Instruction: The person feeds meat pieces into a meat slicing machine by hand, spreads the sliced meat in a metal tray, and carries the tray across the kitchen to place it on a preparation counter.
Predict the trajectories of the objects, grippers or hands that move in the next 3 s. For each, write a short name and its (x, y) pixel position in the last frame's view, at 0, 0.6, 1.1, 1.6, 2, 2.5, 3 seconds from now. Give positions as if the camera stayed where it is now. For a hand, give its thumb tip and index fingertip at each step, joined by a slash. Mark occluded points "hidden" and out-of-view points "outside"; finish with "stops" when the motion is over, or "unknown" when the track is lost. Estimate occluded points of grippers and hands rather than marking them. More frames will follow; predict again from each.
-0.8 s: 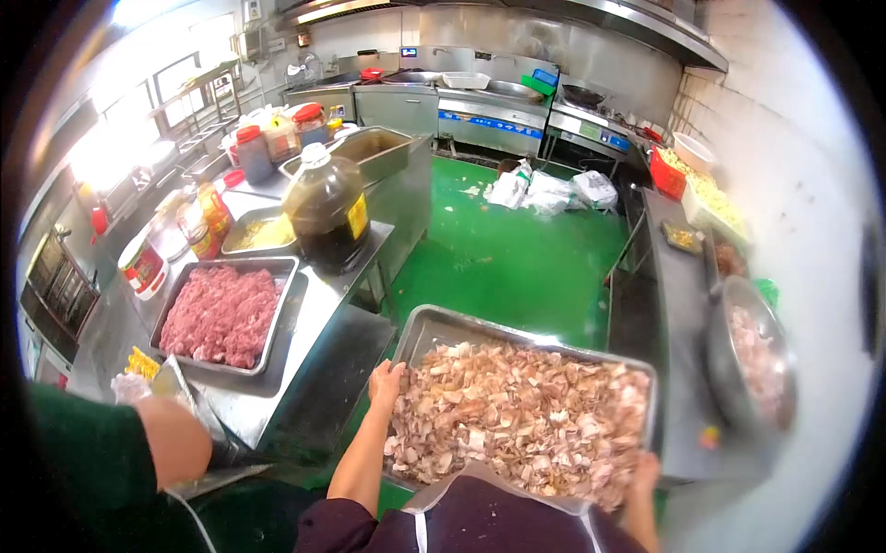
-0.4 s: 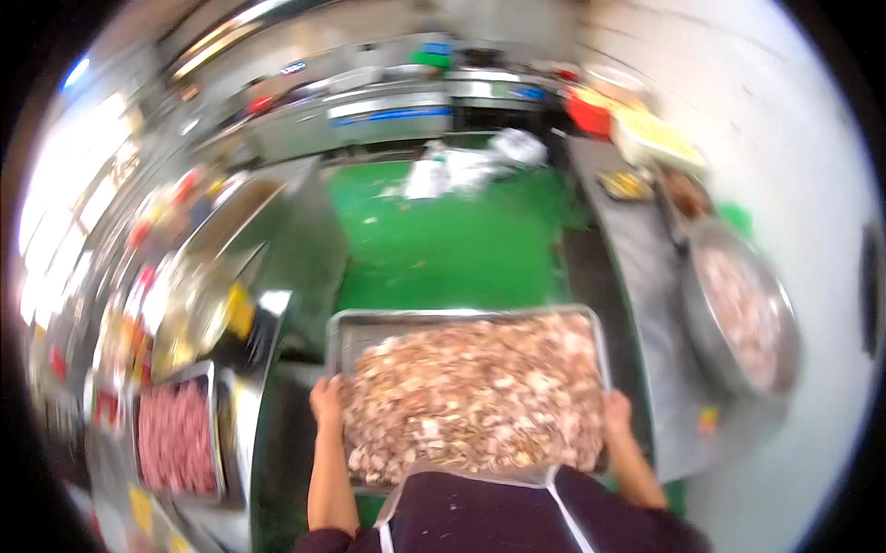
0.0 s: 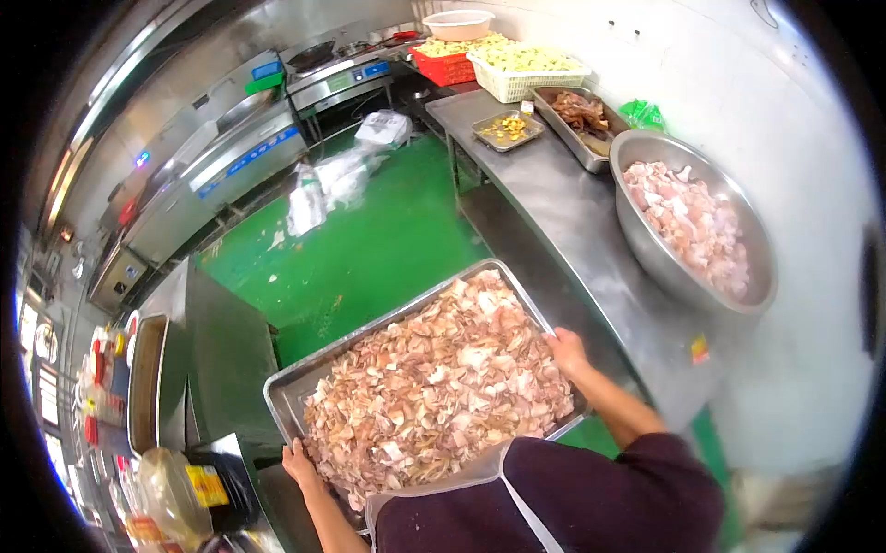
large metal tray of sliced meat: (426, 387) (427, 402) (453, 410) (450, 415) (471, 374) (399, 293) (382, 281)
small metal tray of yellow ginger pieces: (508, 130) (508, 130) (508, 130) (508, 130) (391, 204) (299, 193) (299, 185)
left hand: (296, 439)/(302, 445) (313, 379)/(315, 384) (366, 337)/(367, 332) (394, 313)/(393, 303) (310, 208)/(307, 198) (248, 188)/(249, 184) (253, 172)/(256, 163)
right hand: (544, 336)/(549, 339) (574, 412)/(574, 419) (556, 491)/(552, 491) (535, 545)/(527, 543) (522, 542)/(514, 547) (451, 460)/(447, 468) (448, 422)/(444, 434)

